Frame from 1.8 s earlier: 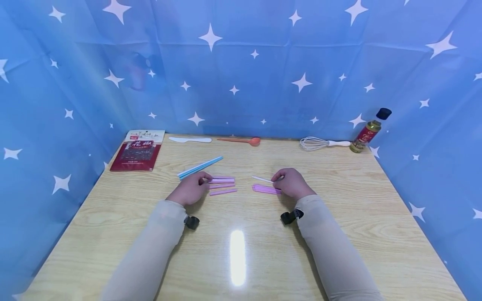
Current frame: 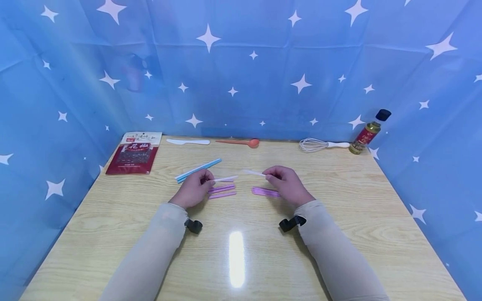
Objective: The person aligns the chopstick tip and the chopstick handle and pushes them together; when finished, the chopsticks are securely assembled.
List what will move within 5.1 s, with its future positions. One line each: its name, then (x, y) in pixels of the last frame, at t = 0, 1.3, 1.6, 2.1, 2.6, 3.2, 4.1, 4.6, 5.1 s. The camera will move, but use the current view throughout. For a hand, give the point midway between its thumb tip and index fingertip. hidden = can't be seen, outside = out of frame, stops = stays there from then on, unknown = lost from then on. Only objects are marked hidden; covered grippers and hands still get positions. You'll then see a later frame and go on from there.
white chopstick handle: (224, 179) (225, 175) (225, 175) (225, 175) (226, 178) (227, 179) (224, 177) (195, 161) (187, 166)
white chopstick tip: (255, 173) (252, 173) (252, 174) (251, 176) (251, 178) (252, 179) (250, 178) (219, 153) (208, 160)
left hand: (219, 182) (219, 177) (219, 177) (218, 177) (220, 177) (222, 179) (219, 177) (189, 164) (181, 169)

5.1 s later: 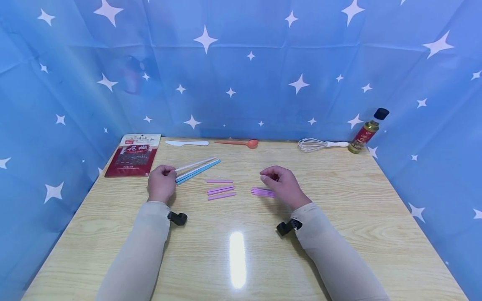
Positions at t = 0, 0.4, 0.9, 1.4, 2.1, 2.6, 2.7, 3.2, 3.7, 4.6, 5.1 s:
pink chopstick handle: (221, 197) (221, 197) (221, 197) (223, 196) (223, 198) (228, 190) (228, 187) (229, 185) stops
pink chopstick tip: (263, 195) (263, 195) (263, 195) (258, 194) (260, 196) (258, 186) (257, 184) (253, 181) stops
left hand: (180, 170) (180, 173) (191, 171) (220, 194) (218, 202) (222, 192) (223, 190) (225, 189) (226, 187) stops
right hand: (267, 175) (267, 176) (268, 185) (268, 197) (270, 198) (266, 188) (264, 185) (261, 182) stops

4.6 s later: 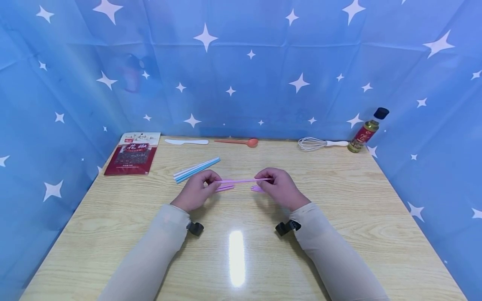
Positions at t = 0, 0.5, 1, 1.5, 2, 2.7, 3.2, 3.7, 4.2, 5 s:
pink chopstick handle: (231, 181) (230, 180) (230, 181) (203, 166) (185, 164) (183, 166) stops
pink chopstick tip: (256, 180) (256, 179) (255, 180) (229, 162) (207, 158) stops
left hand: (227, 183) (226, 183) (225, 182) (198, 167) (180, 166) (179, 168) (179, 169) (210, 179) (219, 191) (219, 193)
right hand: (262, 181) (263, 180) (263, 181) (266, 176) (266, 177) (265, 178) (266, 178) (268, 192) (270, 193) (272, 194)

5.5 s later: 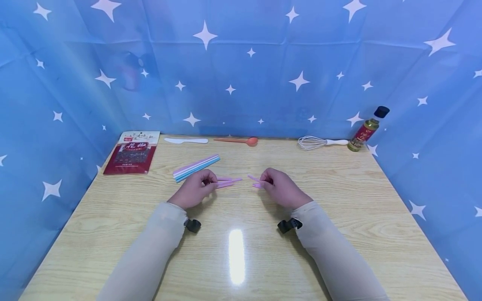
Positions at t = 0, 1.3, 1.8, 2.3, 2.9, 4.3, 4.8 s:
pink chopstick handle: (229, 181) (228, 177) (229, 179) (227, 179) (181, 160) (185, 166) (185, 166)
pink chopstick tip: (257, 180) (254, 177) (255, 179) (253, 179) (202, 153) (206, 157) (206, 157)
left hand: (223, 184) (224, 179) (225, 181) (220, 178) (177, 162) (188, 166) (217, 185)

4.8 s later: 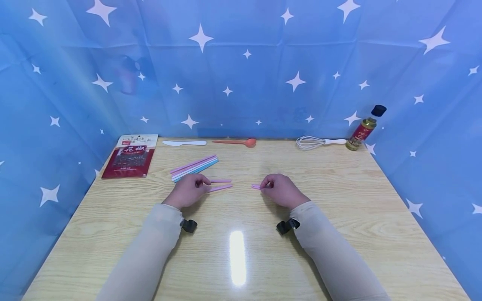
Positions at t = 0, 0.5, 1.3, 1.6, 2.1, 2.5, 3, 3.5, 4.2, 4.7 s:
pink chopstick handle: (220, 188) (220, 190) (227, 185) (227, 184) (227, 184) (227, 183) (226, 183) (228, 183) (228, 184) (211, 174)
pink chopstick tip: (257, 188) (259, 190) (254, 183) (251, 182) (250, 181) (250, 182) (250, 182) (253, 182) (253, 184) (237, 170)
left hand: (215, 186) (215, 194) (220, 188) (221, 187) (221, 187) (220, 186) (221, 185) (223, 184) (223, 185) (204, 176)
right hand: (267, 190) (268, 192) (262, 185) (260, 183) (260, 182) (259, 182) (259, 182) (259, 184) (259, 185) (261, 179)

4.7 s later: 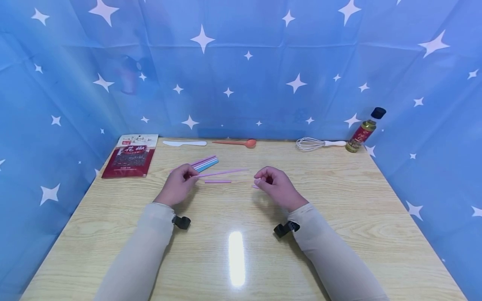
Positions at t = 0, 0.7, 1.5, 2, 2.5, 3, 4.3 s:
pink chopstick handle: (211, 174) (192, 179) stops
pink chopstick tip: (237, 171) (214, 168) (210, 166) stops
pink chopstick handle: (218, 182) (218, 182) (219, 181) (216, 186) (215, 189) (217, 193) (224, 185)
left hand: (204, 176) (186, 184) (214, 185) (212, 191) (210, 192) (212, 193) (218, 186)
right hand: (261, 180) (261, 182) (263, 184) (270, 188) (273, 194) (266, 192) (262, 186)

